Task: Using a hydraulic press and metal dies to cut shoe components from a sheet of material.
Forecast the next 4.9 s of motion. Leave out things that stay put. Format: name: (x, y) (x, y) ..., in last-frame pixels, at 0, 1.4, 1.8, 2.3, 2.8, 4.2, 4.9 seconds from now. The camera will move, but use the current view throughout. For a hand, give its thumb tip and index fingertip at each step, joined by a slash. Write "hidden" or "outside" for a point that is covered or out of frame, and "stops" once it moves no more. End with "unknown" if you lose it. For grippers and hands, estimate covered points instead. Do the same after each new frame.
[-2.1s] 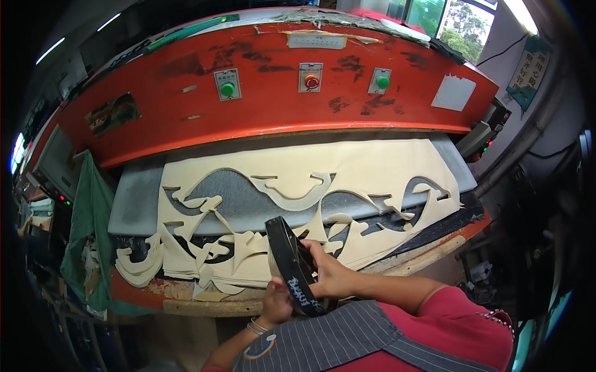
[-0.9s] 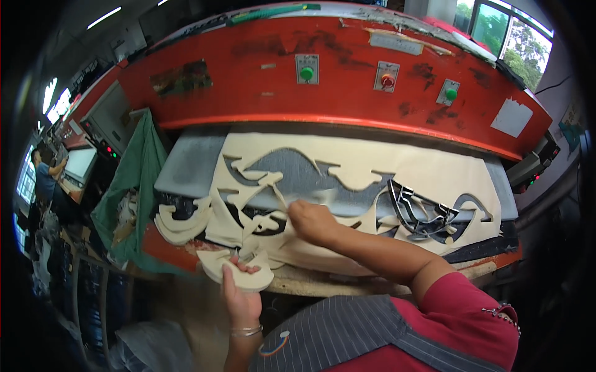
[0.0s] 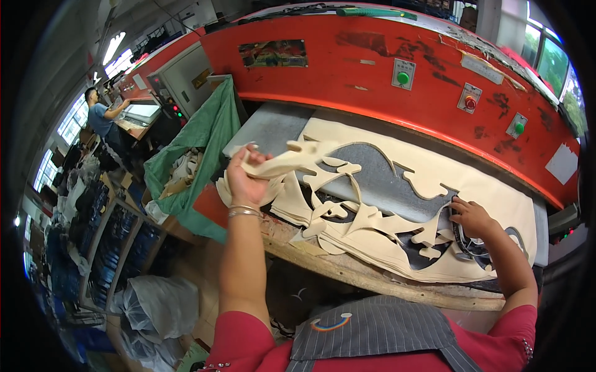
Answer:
curved metal cutting die: (468, 237) (457, 181) (458, 181) (457, 179) (452, 181) hidden (429, 281)
large layered cream sheet: (396, 200) (396, 200) (396, 200) (396, 200) (396, 200) (423, 231) (407, 264)
sliding press table with gray board: (377, 219) (377, 219) (377, 219) (377, 219) (377, 219) (420, 230) (389, 268)
left hand: (245, 151)/(251, 150) (399, 185)/(398, 181) (399, 186)/(400, 183) (401, 188)/(401, 185) (403, 188)/(404, 184) (395, 280)/(392, 273) (386, 254)/(391, 245)
right hand: (462, 223)/(449, 219) (464, 213)/(473, 198) (467, 218)/(473, 205) (468, 221)/(474, 206) (468, 222)/(475, 207) (408, 289)/(418, 276) (426, 278)/(436, 244)

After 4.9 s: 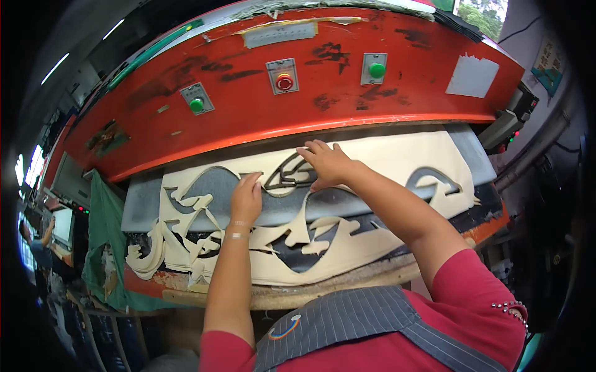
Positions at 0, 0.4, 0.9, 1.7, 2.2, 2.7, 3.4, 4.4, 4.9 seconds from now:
curved metal cutting die: (292, 173) (304, 225) (386, 248) (281, 296) (319, 281) (389, 256) (333, 242) (320, 254) (313, 250)
curved cream cut-piece stack: hidden hidden hidden (296, 290) (299, 292) (303, 294) (136, 258) (157, 270) (157, 270)
small whitish scrap: hidden hidden hidden hidden hidden hidden hidden (132, 263) (286, 286)
left hand: (259, 187)/(260, 179) (255, 190)/(260, 178) (354, 308)/(356, 257) (280, 311)/(296, 297) (330, 316)/(331, 289) (241, 287)/(261, 287) (97, 265)/(109, 259) (128, 259)/(117, 260) (301, 283)/(300, 274)
right hand: (315, 193)/(300, 157) (332, 222)/(306, 201) (391, 245)/(385, 233) (304, 321)/(300, 272) (317, 312)/(330, 272) (360, 285)/(359, 251) (329, 250)/(338, 230) (349, 266)/(356, 252) (338, 265)/(348, 257)

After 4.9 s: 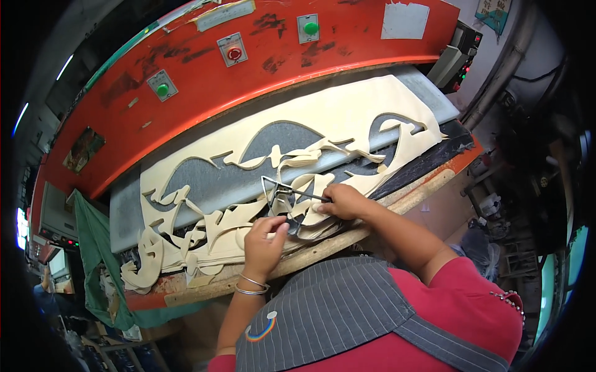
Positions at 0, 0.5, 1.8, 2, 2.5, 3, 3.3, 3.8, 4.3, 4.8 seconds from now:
curved metal cutting die: (292, 202) (278, 208) (307, 206) stops
small whitish scrap: (272, 235) hidden (277, 217) (292, 226) (291, 224) (290, 231) (289, 242) (296, 241) (283, 230) (285, 235)
left hand: (286, 228)/(283, 220) (310, 216)/(305, 216) (267, 226)/(264, 227) (282, 228)/(276, 220) (281, 228)/(284, 233) (264, 227)/(271, 234) (277, 239)/(283, 255) (290, 245)/(289, 260) (287, 238)/(289, 242) (285, 244)/(286, 246)
right hand: (319, 210)/(328, 202) (312, 210)/(315, 206) (302, 205)/(295, 202) (295, 221)/(289, 220) (297, 219)/(292, 216) (296, 219)/(294, 228) (298, 235)/(309, 240) (306, 238)/(300, 226) (295, 238)/(295, 236) (296, 240)/(296, 238)

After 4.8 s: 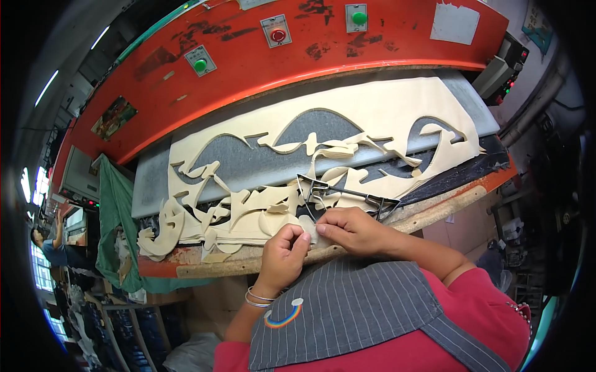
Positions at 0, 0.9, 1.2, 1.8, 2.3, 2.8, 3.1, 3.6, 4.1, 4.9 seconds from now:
large layered cream sheet: (312, 153) (312, 153) (312, 153) (312, 153) (312, 153) (319, 151) (317, 153) (318, 157) (321, 158) (328, 157)
small whitish scrap: (308, 228) (297, 244) (323, 224) (394, 215) hidden hidden hidden hidden hidden hidden
left hand: (307, 236)/(308, 238) (290, 243)/(297, 246) (243, 234)/(239, 236) (390, 205)/(382, 220) (395, 195)/(387, 207) (453, 156)/(446, 154) (455, 138)/(449, 142) (460, 152)/(451, 150) (454, 144)/(448, 156) (474, 154)/(465, 121)
right hand: (319, 235)/(319, 232) (312, 245)/(310, 240) (325, 223)/(320, 211) (398, 220)/(396, 223) (460, 158)/(457, 161) (468, 152)/(470, 145) (471, 148)/(470, 149) (472, 139)/(468, 144) (464, 140)/(463, 150) (455, 115)/(456, 123)

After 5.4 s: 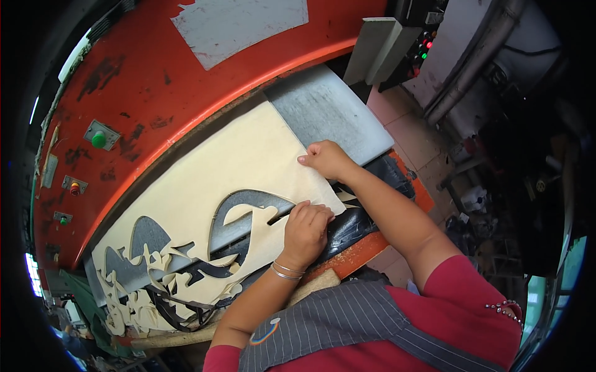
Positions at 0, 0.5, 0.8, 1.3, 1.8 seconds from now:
curved metal cutting die: (184, 309) (184, 309) (184, 309) (184, 309) (174, 303)
large layered cream sheet: (200, 221) (201, 220) (193, 229) (185, 228) (185, 228)
left hand: (328, 217)/(331, 214) (339, 222)/(337, 215) (316, 223)/(303, 195) (226, 290)/(223, 283) (178, 328)/(178, 325)
right hand: (298, 159)/(311, 166) (303, 156)/(314, 161) (336, 182)/(341, 185) (261, 195)/(263, 195) (198, 322)/(177, 289)

